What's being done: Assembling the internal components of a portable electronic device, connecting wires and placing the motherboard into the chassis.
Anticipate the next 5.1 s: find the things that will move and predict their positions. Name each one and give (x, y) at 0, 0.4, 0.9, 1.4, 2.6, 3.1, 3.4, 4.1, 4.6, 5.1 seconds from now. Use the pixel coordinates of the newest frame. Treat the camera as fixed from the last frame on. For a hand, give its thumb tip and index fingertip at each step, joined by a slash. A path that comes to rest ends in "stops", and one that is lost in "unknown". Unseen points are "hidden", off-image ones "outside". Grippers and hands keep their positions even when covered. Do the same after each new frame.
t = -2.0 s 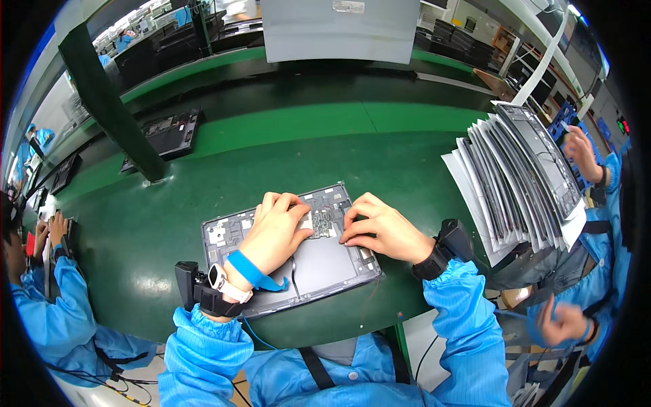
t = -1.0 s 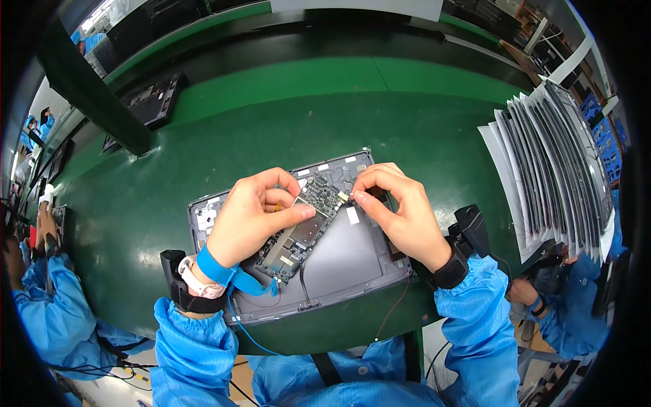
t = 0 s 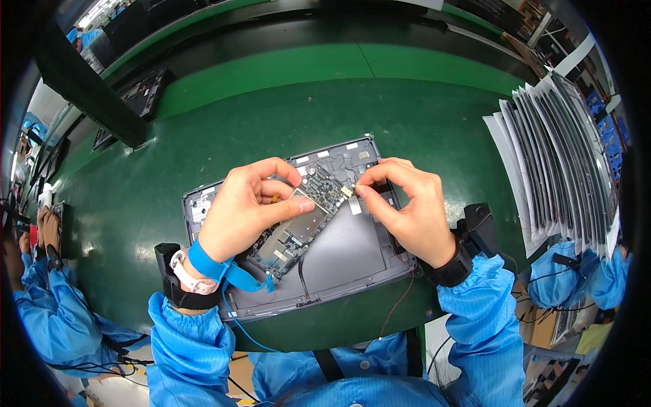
motherboard: (301, 223) (309, 223) (314, 228) stops
left hand: (309, 206)/(295, 190) (303, 203)/(289, 184) (312, 215)/(299, 191) (309, 214)/(303, 180) (308, 215)/(300, 179) (310, 216)/(301, 180) (307, 218)/(299, 183) (303, 222)/(299, 179) (301, 219)/(302, 175) (305, 214)/(303, 172)

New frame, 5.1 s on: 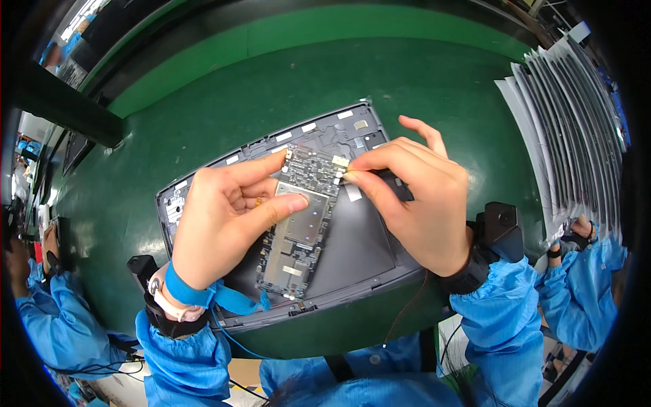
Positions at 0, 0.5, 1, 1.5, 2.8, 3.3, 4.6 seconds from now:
motherboard: (301, 221) (294, 219) (294, 218) (285, 216) (295, 207) stops
thin red and black wire: (408, 307) (413, 297) (414, 296) (346, 213) (349, 178) stops
left hand: (290, 205)/(286, 154) (291, 196)/(280, 152) (291, 193)/(281, 153) (281, 186)/(284, 150) (293, 210)/(301, 187) (294, 213)/(306, 189) (298, 210)/(297, 141)
right hand: (358, 175)/(363, 172) (403, 335)/(391, 326) (408, 329)/(395, 326) (353, 218)/(340, 208) (353, 179)/(357, 170) (354, 180)/(356, 172) (358, 175)/(361, 170)

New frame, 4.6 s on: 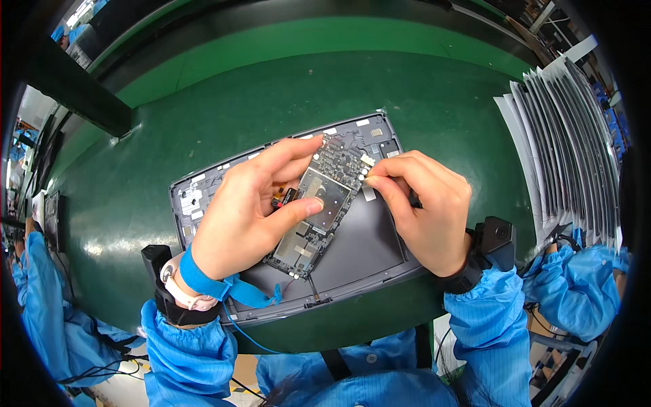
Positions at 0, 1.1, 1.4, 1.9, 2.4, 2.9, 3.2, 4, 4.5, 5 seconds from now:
motherboard: (320, 206) (279, 167) (278, 167) (281, 170) (284, 171) (288, 169) (287, 169) (291, 175) (287, 171) (259, 187)
thin red and black wire: (368, 181) (341, 178) (342, 176) hidden hidden hidden hidden hidden hidden hidden
left hand: (321, 206)/(323, 141) (267, 161)/(278, 132) (266, 158)/(273, 133) (275, 167)/(283, 142) (283, 181)/(285, 144) (285, 192)/(297, 161) (283, 193)/(297, 160) (280, 195)/(302, 169) (284, 190)/(300, 166) (178, 146)/(175, 129)
right hand: (377, 176)/(381, 171) (365, 190)/(357, 178) (365, 189)/(357, 176) (366, 202)/(345, 183) (357, 244)/(336, 230) (388, 190)/(361, 172) (369, 192)/(364, 170) (371, 172)/(361, 164) (363, 196)/(354, 178) (258, 211)/(237, 185)

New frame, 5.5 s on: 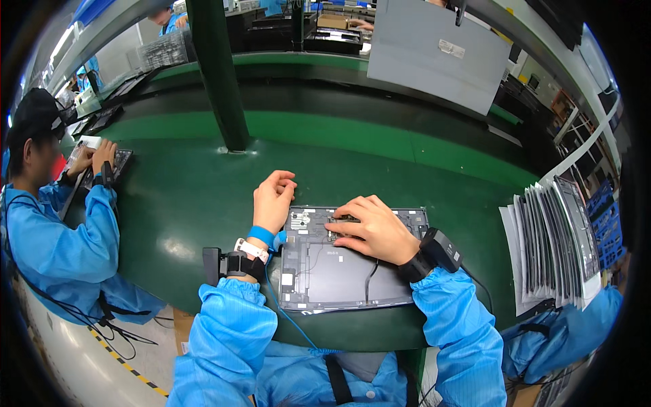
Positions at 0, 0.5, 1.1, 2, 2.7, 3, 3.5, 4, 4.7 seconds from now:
motherboard: (344, 226) (344, 226) (371, 232) (374, 112) (370, 84) (368, 79) stops
gray device chassis: (354, 257) (354, 257) (365, 263) (369, 128) (367, 96) (368, 89) stops
left hand: (289, 185)/(292, 177) (288, 174)/(290, 170) (302, 180)/(307, 182) (317, 204)/(300, 181) (306, 210)/(289, 184) (308, 192)/(291, 155) (332, 180)/(312, 144) (288, 161)/(263, 161) (282, 175)/(275, 176)
right hand: (338, 244)/(333, 227) (435, 273)/(448, 246) (429, 265)/(417, 254) (412, 141)/(404, 138) (382, 117)/(390, 117) (375, 124)/(395, 114) (355, 126)/(365, 93) (356, 128)/(362, 93) unknown

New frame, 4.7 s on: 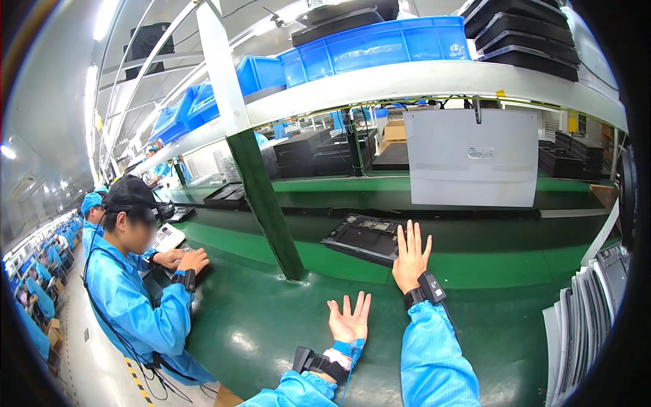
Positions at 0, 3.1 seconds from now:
left hand: (330, 301)/(329, 299) (402, 310)/(394, 298)

